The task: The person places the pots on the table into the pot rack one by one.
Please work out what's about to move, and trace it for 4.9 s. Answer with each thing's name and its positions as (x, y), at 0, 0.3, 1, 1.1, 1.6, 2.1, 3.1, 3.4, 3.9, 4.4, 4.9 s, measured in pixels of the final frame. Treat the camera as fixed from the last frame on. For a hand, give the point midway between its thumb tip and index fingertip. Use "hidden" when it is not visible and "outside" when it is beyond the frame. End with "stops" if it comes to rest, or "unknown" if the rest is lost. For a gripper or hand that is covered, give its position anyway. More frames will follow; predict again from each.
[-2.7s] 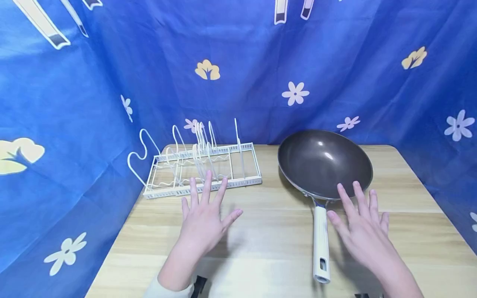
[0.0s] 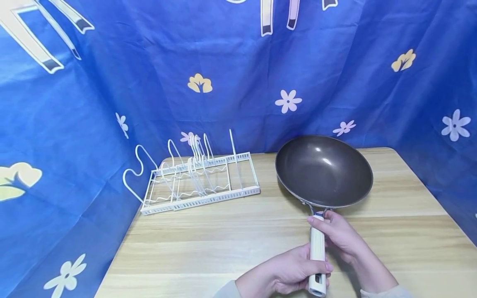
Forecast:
white wok with dark interior and white handle: (324, 173) (324, 173) (325, 160) (325, 157) (315, 145) (298, 138) (251, 123) (232, 120) (206, 126) (207, 133) (213, 138)
left hand: (320, 264) (318, 266) (315, 261) (314, 261) (306, 263) (289, 264) (263, 253) (257, 256) (248, 259) (250, 258) (251, 251)
right hand: (299, 219) (299, 221) (296, 218) (295, 218) (288, 217) (272, 220) (238, 220) (228, 223) (216, 230) (215, 227) (220, 222)

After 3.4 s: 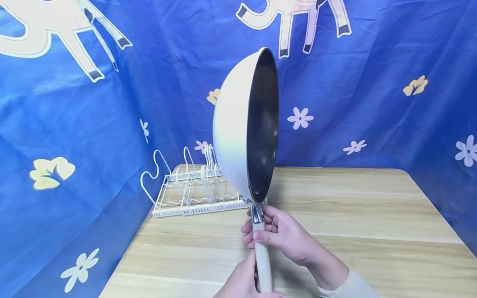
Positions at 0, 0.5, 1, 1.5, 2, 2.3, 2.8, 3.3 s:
white wok with dark interior and white handle: (247, 130) (222, 134) (222, 141) (227, 146) (230, 151) (231, 153) stops
left hand: (263, 264) (254, 266) (256, 266) (257, 260) (258, 254) stops
right hand: (237, 227) (226, 233) (224, 231) (229, 227) (231, 223) stops

